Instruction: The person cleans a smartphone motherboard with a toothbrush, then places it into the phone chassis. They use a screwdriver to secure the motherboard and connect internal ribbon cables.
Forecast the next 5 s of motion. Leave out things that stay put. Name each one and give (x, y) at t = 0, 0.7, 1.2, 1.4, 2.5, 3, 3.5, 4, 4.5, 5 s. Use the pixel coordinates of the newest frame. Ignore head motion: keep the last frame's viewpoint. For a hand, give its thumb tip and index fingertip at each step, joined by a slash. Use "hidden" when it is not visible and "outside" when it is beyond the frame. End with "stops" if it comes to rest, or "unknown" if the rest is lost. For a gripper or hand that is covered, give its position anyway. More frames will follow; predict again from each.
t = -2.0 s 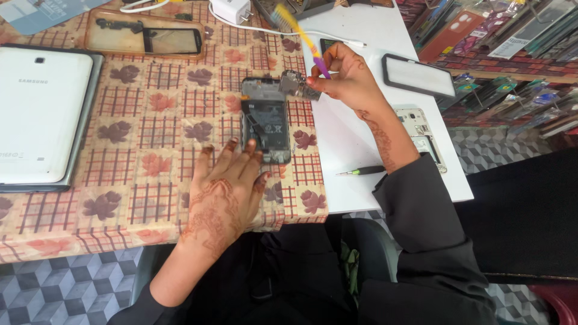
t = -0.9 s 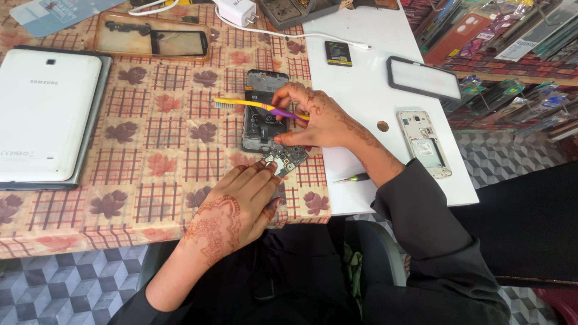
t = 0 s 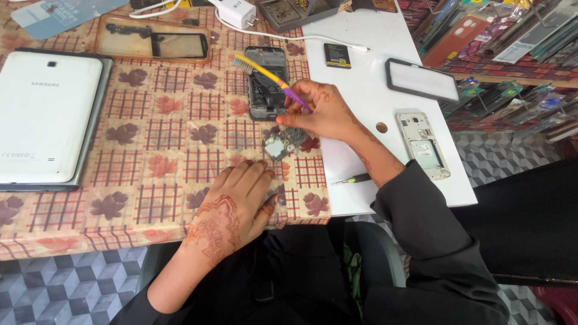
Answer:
yellow and purple toothbrush: (282, 86) (304, 124) (284, 124) (300, 137) (305, 120) (304, 119) (298, 123) (318, 129) (323, 127) (301, 136)
smartphone motherboard: (284, 143) (261, 149) (259, 149) (258, 149) (261, 153) (261, 153) (261, 152) (259, 153) stops
left hand: (274, 200)/(271, 171) (258, 184)/(253, 159) (256, 183)/(251, 164) (256, 185)/(251, 163) (255, 188)/(252, 170) (255, 189)/(251, 171) (255, 190)/(252, 172) (253, 186)/(251, 168) (253, 188)/(252, 170) (228, 187)/(227, 157)
right hand: (278, 124)/(287, 107) (314, 129)/(304, 118) (297, 126)/(289, 115) (307, 138)/(300, 130) (312, 123)/(307, 116) (313, 121)/(309, 112) (310, 125)/(304, 116) (325, 131)/(320, 121) (329, 128)/(325, 120) (309, 137)/(303, 128)

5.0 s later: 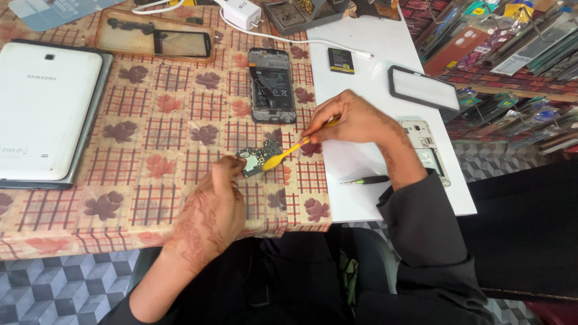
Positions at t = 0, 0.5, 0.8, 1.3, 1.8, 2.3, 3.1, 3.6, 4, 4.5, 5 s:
yellow and purple toothbrush: (304, 141) (278, 151) (310, 135) (304, 140) (294, 130) (311, 152) (285, 139) (284, 133) (293, 102) (301, 117) (316, 141)
smartphone motherboard: (259, 158) (262, 158) (262, 159) (262, 159) (264, 157) (262, 168) (262, 170) (262, 168) (261, 169) (264, 165) (259, 168)
left hand: (230, 190)/(231, 160) (220, 188)/(215, 158) (219, 189)/(214, 158) (220, 189)/(215, 157) (224, 191)/(219, 158) (232, 189)/(247, 173) (235, 188)/(246, 177) (245, 198)/(244, 176) (251, 188)/(243, 175) (239, 185)/(252, 174) (247, 189)/(244, 170)
right hand: (313, 143)/(307, 134) (290, 154)/(283, 145) (317, 141)/(312, 130) (314, 144)/(307, 133) (305, 134)/(299, 124) (321, 155)/(310, 147) (296, 146)/(289, 135) (293, 140)/(287, 130) (303, 107)/(299, 98) (308, 122)/(304, 113) (322, 143)/(320, 133)

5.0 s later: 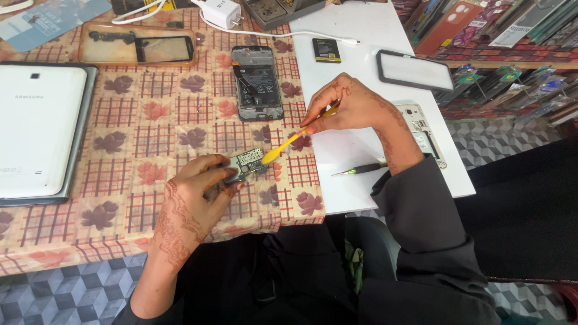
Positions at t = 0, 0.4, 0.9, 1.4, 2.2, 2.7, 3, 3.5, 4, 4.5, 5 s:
yellow and purple toothbrush: (302, 133) (276, 142) (282, 141) (300, 137) (250, 164) (267, 139) (260, 137) (297, 125) (319, 68) (306, 84) (306, 84)
smartphone motherboard: (246, 165) (247, 165) (246, 165) (245, 165) (243, 169) (244, 169) (244, 166) (242, 165) (244, 165) (241, 163) (217, 166)
open phone chassis with black battery: (257, 83) (257, 83) (257, 83) (257, 83) (257, 83) (257, 83) (257, 83) (257, 83) (257, 83) (258, 86) (256, 111)
left hand: (235, 187)/(231, 168) (234, 186)/(230, 176) (234, 186)/(228, 181) (235, 186)/(228, 180) (202, 188)/(202, 158) (212, 191)/(229, 181) (218, 201)/(232, 180) (223, 198)/(232, 178) (230, 197)/(227, 174) (219, 175)/(219, 162) (190, 159)/(194, 152)
right hand: (308, 134)/(304, 124) (291, 144)/(284, 134) (294, 144)/(289, 134) (310, 141)/(306, 132) (271, 166)/(265, 159) (287, 141)/(280, 132) (277, 142)/(271, 133) (310, 129)/(308, 120) (332, 79)/(330, 57) (287, 113)/(281, 106) (277, 151)/(267, 146)

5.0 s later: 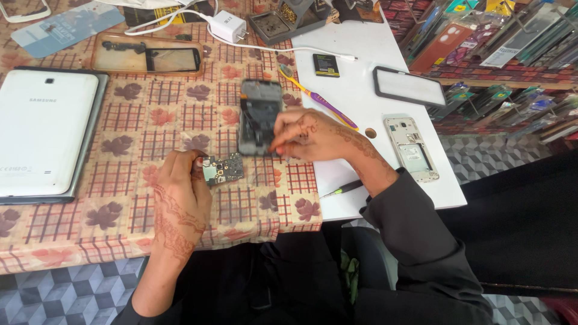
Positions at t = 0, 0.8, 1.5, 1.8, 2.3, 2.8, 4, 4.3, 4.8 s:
smartphone motherboard: (222, 169) (224, 155) (256, 123) (253, 129) stops
open phone chassis with black battery: (260, 118) (264, 166) stops
left hand: (197, 162)/(201, 155) (214, 175)/(207, 145) (259, 187)/(248, 166) (253, 190)/(238, 176) (230, 140)/(233, 125) (248, 124)/(243, 119) (247, 132)/(242, 119) (245, 141)/(247, 119) (247, 130)/(242, 114)
right hand: (280, 157)/(270, 152) (272, 160)/(260, 123) (272, 121)/(266, 114) (267, 132)/(257, 122) (272, 141)/(260, 125) (277, 125)/(268, 119) (272, 139)/(267, 124) (271, 139)/(265, 122) (287, 105)/(286, 100)

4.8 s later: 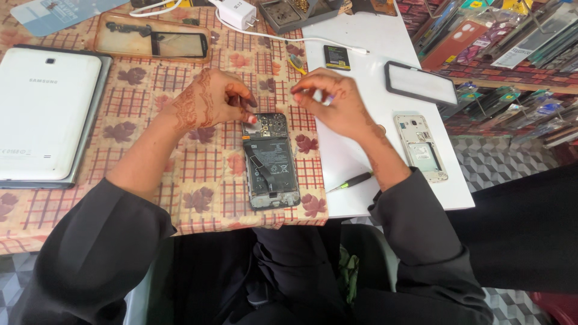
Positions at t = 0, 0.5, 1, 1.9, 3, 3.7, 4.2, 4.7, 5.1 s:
yellow and purple toothbrush: (323, 88) (323, 88) (323, 88) (316, 88) (313, 102) (294, 123) (296, 126) (315, 139) (310, 138)
smartphone motherboard: (265, 125) (272, 96) stops
open phone chassis with black battery: (271, 162) (271, 162) (271, 162) (267, 126) (269, 134) (266, 133) (262, 129) (261, 127) (256, 125)
black and green screwdriver: (353, 181) (353, 181) (340, 162) (325, 154) stops
left hand: (252, 123)/(248, 106) (243, 154)/(233, 134) (250, 147)/(248, 135) (240, 170)/(246, 165) (227, 177)/(252, 163) (231, 175)/(242, 171) (236, 176)/(247, 168) (233, 174)/(245, 167) (229, 175)/(245, 152)
right hand: (295, 100)/(294, 94) (351, 185)/(318, 156) (337, 171)/(324, 165) (342, 100)/(323, 83) (329, 105)/(322, 99) (308, 125)/(291, 117) (308, 129)/(293, 121) (328, 138)/(316, 131) (325, 137)/(315, 131)

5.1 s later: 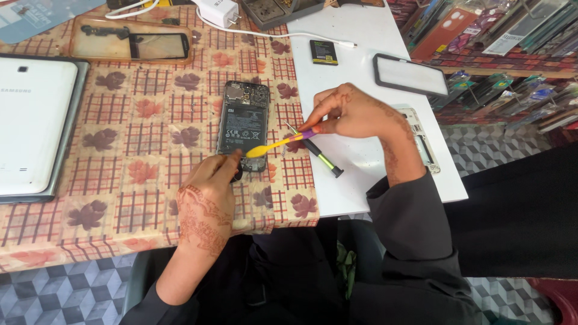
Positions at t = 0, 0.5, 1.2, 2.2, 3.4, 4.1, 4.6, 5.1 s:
yellow and purple toothbrush: (300, 136) (295, 139) (306, 136) (313, 127) (292, 102) (293, 106) (273, 143) (315, 80)
black and green screwdriver: (316, 152) (316, 152) (316, 152) (316, 152) (316, 152) (316, 152) (309, 181) (330, 109)
left hand: (219, 178)/(234, 154) (221, 178)/(233, 165) (222, 174)/(232, 165) (224, 183)/(236, 166) (225, 185)/(236, 167) (224, 187)/(236, 167) (223, 181)/(234, 166) (215, 109)/(229, 104)
right hand: (316, 135)/(305, 129) (312, 139)/(301, 134) (321, 134)/(308, 130) (325, 125)/(315, 122) (305, 103)/(293, 97) (305, 107)/(295, 102) (296, 180)/(281, 132) (317, 96)/(321, 80)

